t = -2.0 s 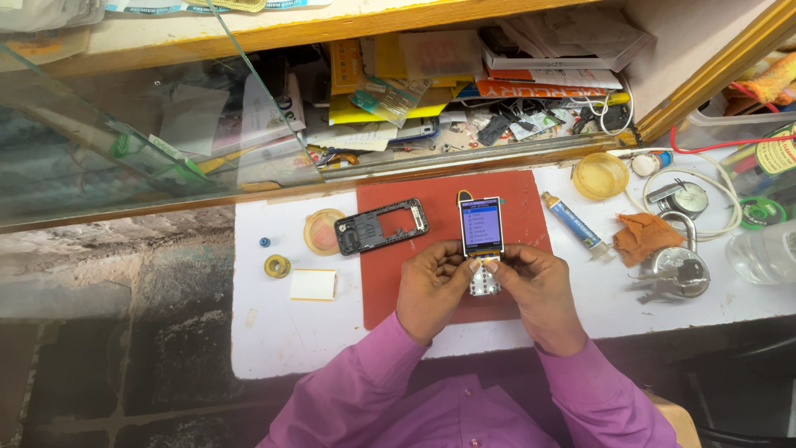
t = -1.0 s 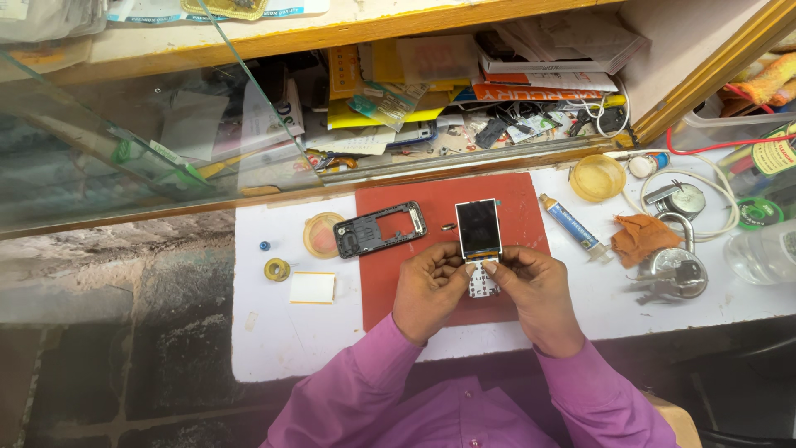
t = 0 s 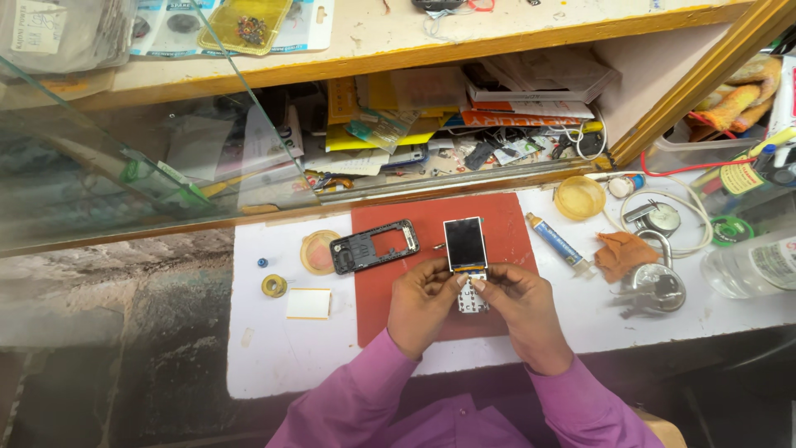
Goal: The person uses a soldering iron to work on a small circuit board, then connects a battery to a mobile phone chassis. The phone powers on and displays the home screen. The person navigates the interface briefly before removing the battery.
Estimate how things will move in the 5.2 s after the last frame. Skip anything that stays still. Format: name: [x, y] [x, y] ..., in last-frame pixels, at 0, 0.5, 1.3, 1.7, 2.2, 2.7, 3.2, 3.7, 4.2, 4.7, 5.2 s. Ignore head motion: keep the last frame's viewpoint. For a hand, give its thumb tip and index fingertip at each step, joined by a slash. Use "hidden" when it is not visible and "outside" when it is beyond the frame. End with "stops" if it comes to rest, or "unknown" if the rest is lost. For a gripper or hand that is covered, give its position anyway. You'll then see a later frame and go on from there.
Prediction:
phone circuit board with screen: [468, 264] [466, 264] [438, 261] [431, 249] [435, 221] [439, 222] [439, 221] [439, 220] [439, 220] [443, 223] hidden
left hand: [464, 276]/[461, 262] [488, 271]/[469, 259] [423, 251]/[462, 249] [413, 239]/[457, 237] [418, 214]/[459, 206] [422, 215]/[463, 205] stops
right hand: [478, 286]/[474, 273] [479, 295]/[477, 275] [533, 281]/[523, 268] [543, 272]/[535, 259] [531, 275]/[527, 260] stops

